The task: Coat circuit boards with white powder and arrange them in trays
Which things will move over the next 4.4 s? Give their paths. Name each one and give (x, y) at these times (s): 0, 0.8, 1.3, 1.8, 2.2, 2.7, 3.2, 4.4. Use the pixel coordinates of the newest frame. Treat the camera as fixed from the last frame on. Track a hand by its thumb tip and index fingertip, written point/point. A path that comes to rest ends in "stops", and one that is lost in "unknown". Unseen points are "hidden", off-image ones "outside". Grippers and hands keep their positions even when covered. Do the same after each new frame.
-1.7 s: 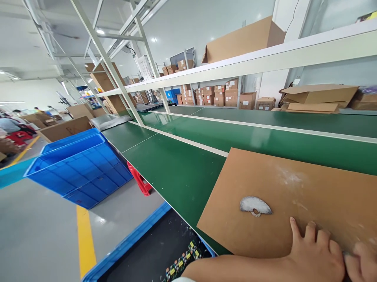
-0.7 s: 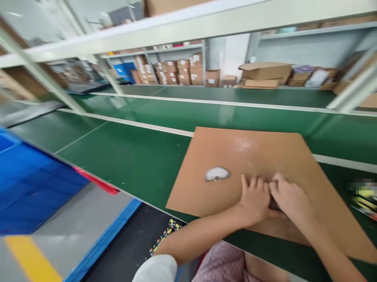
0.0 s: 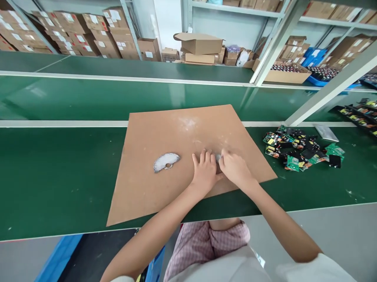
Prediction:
small green and black circuit board: (221, 163) (239, 149) (229, 155) (231, 156) (232, 159) (219, 150) (217, 145) (223, 152)
left hand: (225, 171)/(215, 158) (223, 171)/(214, 151) (228, 157)/(227, 161) (232, 161)/(226, 162) (231, 161)/(222, 165) (218, 153)/(212, 159) (214, 149)/(209, 152) (220, 154)/(216, 157)
right hand: (223, 159)/(221, 158) (237, 144)/(235, 146) (235, 149)/(226, 148) (238, 149)/(231, 139) (244, 148)/(239, 143) (232, 149)/(228, 146) (224, 160)/(220, 161) (228, 154)/(227, 148)

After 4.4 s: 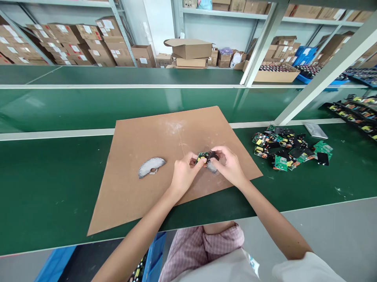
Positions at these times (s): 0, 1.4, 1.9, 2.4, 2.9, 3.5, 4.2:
small green and black circuit board: (207, 157) (208, 157) (210, 159) (209, 163) (207, 160) (221, 158) (224, 156)
left hand: (204, 159)/(201, 163) (200, 156)/(204, 164) (209, 161)/(210, 157) (210, 164)/(211, 158) (212, 167)/(209, 156) (208, 165)/(206, 153) (204, 166)/(206, 162)
right hand: (213, 159)/(212, 153) (203, 165)/(208, 145) (205, 165)/(207, 150) (213, 156)/(210, 152) (213, 155)/(210, 156) (226, 147)/(219, 149) (222, 158)/(220, 148)

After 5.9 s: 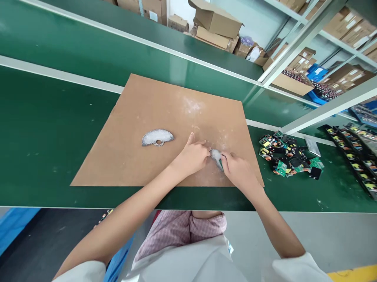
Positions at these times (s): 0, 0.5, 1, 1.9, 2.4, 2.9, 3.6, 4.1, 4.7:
small green and black circuit board: (222, 163) (223, 163) (222, 163) (217, 157) (217, 155) (217, 153) (218, 155) (217, 152) (228, 176)
left hand: (204, 155)/(208, 161) (205, 156)/(208, 159) (204, 156)/(207, 159) (204, 155)/(207, 159) (204, 155)/(207, 160) (204, 156)/(206, 159) (204, 155)/(207, 159) (205, 156)/(208, 160) (206, 162)/(212, 166)
right hand: (223, 158)/(222, 158) (224, 159)/(224, 157) (223, 158)/(221, 152) (217, 150)/(217, 148) (217, 147)/(219, 149) (216, 147)/(219, 150) (219, 149)/(220, 151) (218, 146)/(219, 148) (229, 170)/(228, 167)

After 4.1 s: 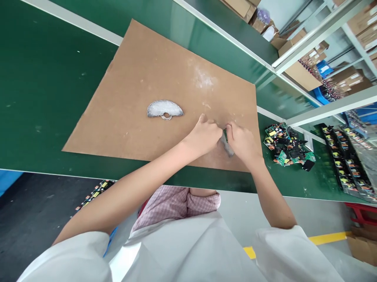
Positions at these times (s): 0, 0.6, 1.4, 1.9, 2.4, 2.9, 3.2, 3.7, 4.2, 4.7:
small green and black circuit board: (226, 135) (234, 159) (229, 144) (229, 149) (226, 143) (227, 146) (228, 151) stops
left hand: (214, 136)/(216, 141) (215, 143)/(219, 148) (216, 140)/(216, 145) (216, 139)/(215, 142) stops
right hand: (228, 128)/(227, 131) (237, 153)/(234, 151) (231, 136)/(229, 138) (232, 140)/(231, 139) (230, 138)/(229, 139) (230, 140)/(229, 139) (230, 146)/(229, 143) stops

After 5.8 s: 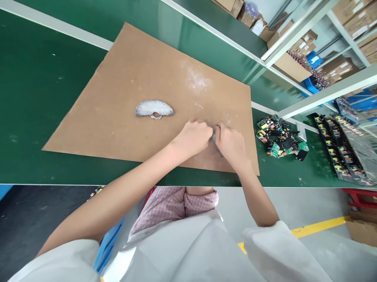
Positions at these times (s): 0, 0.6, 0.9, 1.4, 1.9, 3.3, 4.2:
small green and black circuit board: (215, 135) (220, 145) (216, 135) (215, 134) (214, 134) (217, 137) (220, 146)
right hand: (220, 130)/(219, 132) (222, 140)/(221, 141) (219, 131)/(219, 132) (218, 129)/(217, 131) (218, 129)/(217, 130) (220, 131)/(220, 133) (221, 141)/(220, 139)

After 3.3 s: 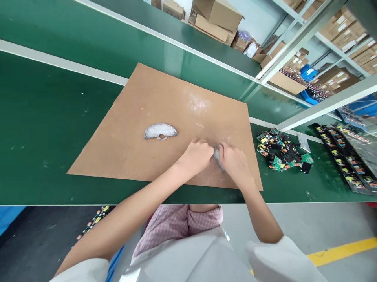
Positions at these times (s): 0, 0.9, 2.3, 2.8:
small green and black circuit board: (219, 154) (222, 162) stops
right hand: (222, 148)/(222, 149) (223, 157)/(222, 155) (225, 161)/(223, 159) (225, 161)/(222, 159)

